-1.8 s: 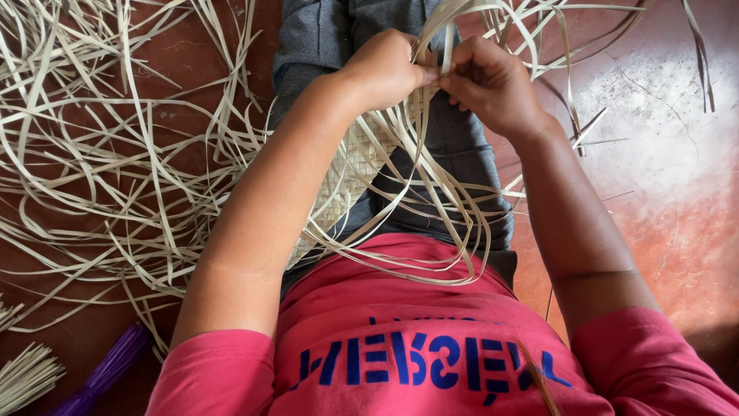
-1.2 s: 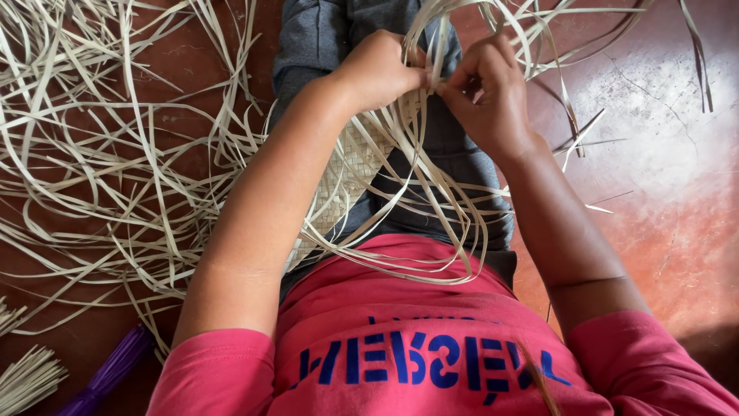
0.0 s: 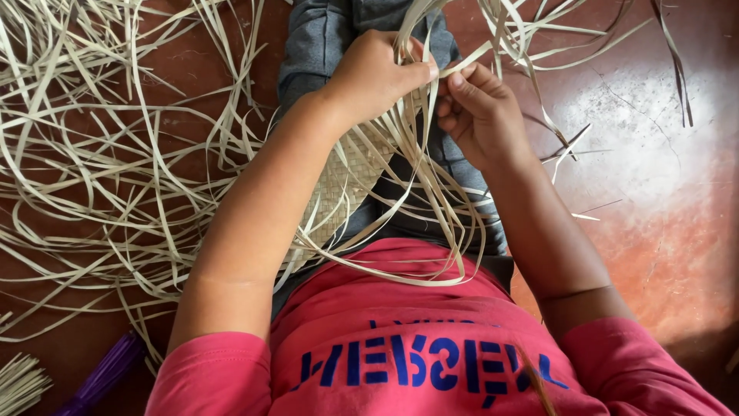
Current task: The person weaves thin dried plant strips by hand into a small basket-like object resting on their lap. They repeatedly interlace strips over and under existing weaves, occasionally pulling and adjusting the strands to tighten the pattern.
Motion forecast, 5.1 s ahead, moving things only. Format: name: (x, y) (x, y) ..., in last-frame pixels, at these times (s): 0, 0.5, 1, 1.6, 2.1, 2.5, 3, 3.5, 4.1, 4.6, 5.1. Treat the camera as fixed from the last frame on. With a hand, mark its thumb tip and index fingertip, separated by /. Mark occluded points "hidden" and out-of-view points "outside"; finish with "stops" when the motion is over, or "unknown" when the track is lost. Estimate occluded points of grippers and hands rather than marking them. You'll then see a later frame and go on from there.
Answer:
partly woven palm-strip basket: (360, 159) (361, 162) (361, 166) (364, 169) (364, 171) (363, 172) (363, 168) (358, 159) (340, 156) (347, 168) (368, 185)
left hand: (434, 68)/(433, 75) (440, 71)/(430, 77) (437, 67)/(426, 81) (442, 79)/(435, 81) (436, 78)/(434, 81) (439, 78)/(436, 81) (439, 80)/(440, 72) (456, 62)/(453, 58) (411, 7)/(399, 23) (389, 110)/(377, 116) (402, 93)/(403, 58)
right hand: (451, 79)/(453, 85) (452, 76)/(449, 85) (450, 75)/(453, 80) (452, 77)/(452, 74) (450, 78)/(451, 74) (447, 78)/(461, 61) (446, 82)/(463, 63) (443, 91)/(447, 94) (454, 103)/(451, 105) (449, 87)/(452, 86) (450, 81)/(454, 86)

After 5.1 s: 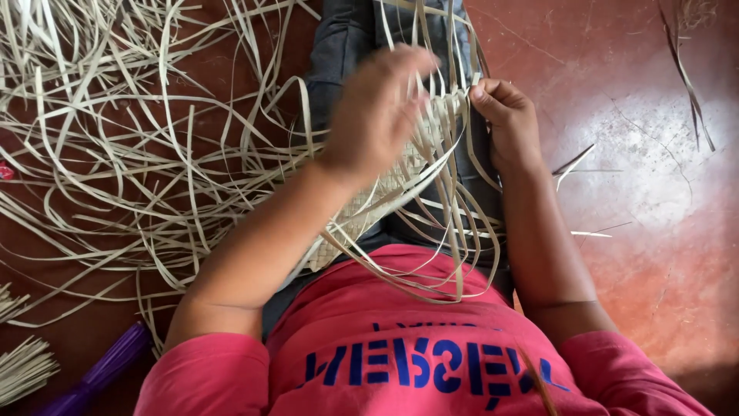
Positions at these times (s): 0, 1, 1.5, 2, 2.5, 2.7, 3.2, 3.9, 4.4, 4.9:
partly woven palm-strip basket: (387, 185) (356, 156) (358, 153) (360, 150) (357, 154) (356, 153) (367, 159) (343, 177) (350, 169) (350, 170)
long dried palm strips: hidden hidden hidden hidden hidden hidden hidden hidden (225, 71) (152, 87)
left hand: (429, 95)/(431, 64) (466, 139)/(468, 88) (462, 142)/(471, 96) (462, 150)/(472, 106) (459, 158)/(473, 116) (457, 161)/(472, 122) (469, 162)/(484, 122) (261, 118)/(260, 123) (261, 95)/(259, 91) (130, 37)/(128, 32)
right hand: (471, 91)/(475, 95) (476, 87)/(478, 83) (477, 87)/(478, 78) (476, 76)/(480, 76) (474, 72)/(483, 63) (451, 66)/(474, 54) outside (367, 116)/(355, 88) (372, 121)/(362, 98) (303, 142)/(285, 91)

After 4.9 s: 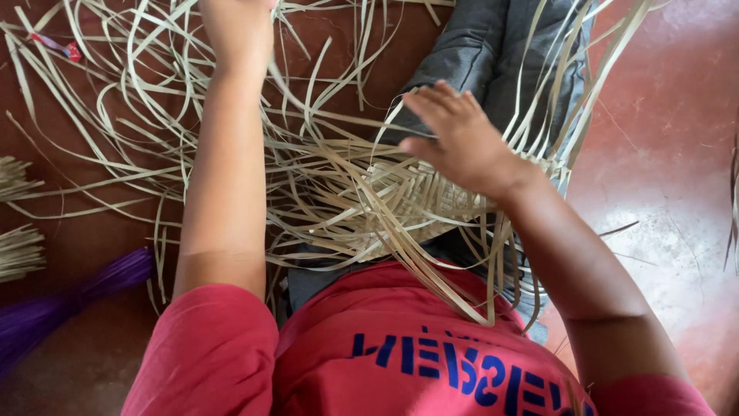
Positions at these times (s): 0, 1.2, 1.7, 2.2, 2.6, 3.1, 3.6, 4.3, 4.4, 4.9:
long dried palm strips: (273, 46) hidden outside outside (591, 11) (580, 44) outside (549, 19) (555, 7) (544, 31)
right hand: (402, 152)/(403, 99) (460, 103)/(443, 80) outside outside (591, 21)/(568, 17) (567, 60)/(557, 46) (719, 35)/(692, 36) (734, 109)/outside (701, 100)/outside (553, 83)/(541, 90)

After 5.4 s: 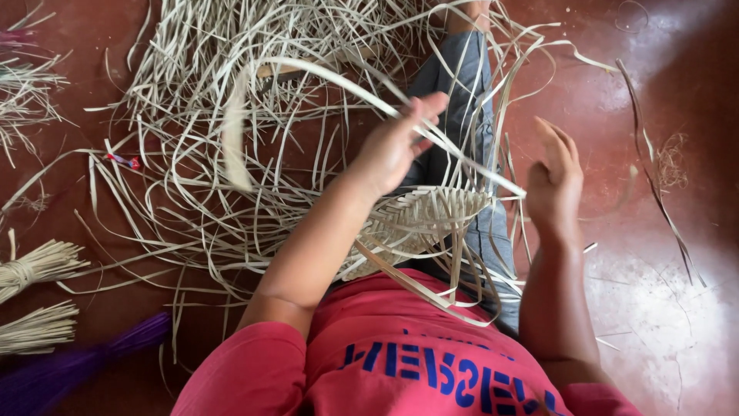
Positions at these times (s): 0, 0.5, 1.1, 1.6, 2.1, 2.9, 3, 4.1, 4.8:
long dried palm strips: (425, 129) (447, 149) (475, 155) (484, 158) (433, 125) (498, 162) (499, 180) (501, 136) (487, 132)
left hand: (411, 98)/(437, 91) (453, 133)/(470, 127) (471, 131)/(483, 118) (473, 134)/(486, 141) (435, 112)/(450, 116) (483, 166)/(486, 183) (483, 183)/(483, 195) (493, 160)/(491, 166) (463, 149)/(464, 157)
right hand: (531, 164)/(532, 123) (465, 167)/(455, 173) (482, 170)/(473, 190) (501, 177)/(490, 191) (582, 146)/(561, 150) (527, 153)/(499, 153) (528, 151)/(501, 151) (591, 128)/(558, 115) (629, 127)/(636, 106)

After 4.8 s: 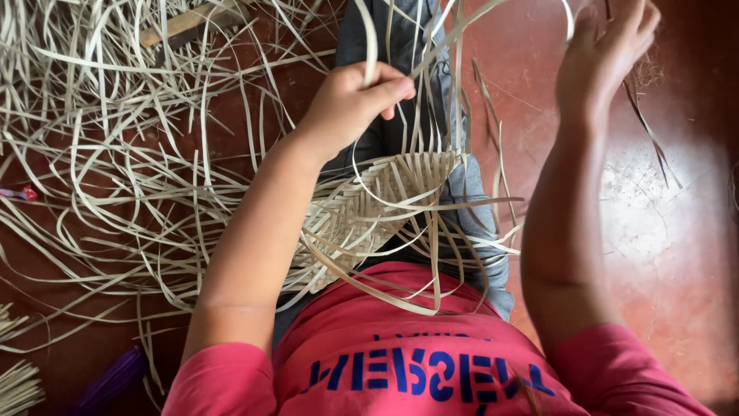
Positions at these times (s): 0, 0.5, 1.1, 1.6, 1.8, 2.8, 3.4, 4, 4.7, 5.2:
long dried palm strips: (433, 55) (462, 84) (431, 101) (435, 121) (437, 128) (448, 155) (455, 136) (443, 129) (452, 153) (453, 150)
left hand: (405, 86)/(410, 95) (405, 109)/(395, 123) (409, 123)/(412, 129) (419, 132)/(422, 141) (420, 140)/(430, 148) (424, 159)/(434, 158) (424, 147)/(429, 135) (419, 137)/(418, 135) (422, 155)/(422, 156) (417, 154)/(417, 154)
right hand: (598, 15)/outside (541, 59)/(533, 48) (476, 102)/(467, 91) (544, 91)/(538, 90) (524, 99)/(517, 102) (467, 161)/(469, 149) (494, 137)/(492, 131) (501, 141)/(505, 111) (494, 148)/(489, 131) (488, 147)/(488, 139)

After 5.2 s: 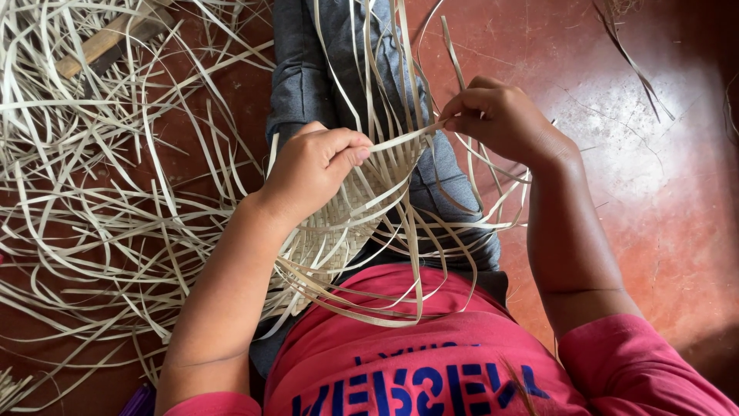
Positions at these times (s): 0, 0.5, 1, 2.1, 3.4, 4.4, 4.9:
long dried palm strips: (406, 138) (398, 129) (398, 131) (404, 138) (397, 140) (363, 143) (368, 145)
left hand: (367, 150)/(368, 150) (356, 136)/(356, 135) (358, 142)/(359, 137) (368, 157)/(369, 151) (352, 153)/(359, 157) (360, 147)/(364, 149) (363, 147)/(363, 149)
right hand: (446, 126)/(445, 117) (449, 125)/(446, 114) (449, 122)/(451, 109) (453, 110)/(442, 104) (437, 136)/(441, 129) (371, 142)/(367, 137) (372, 134)/(373, 111)

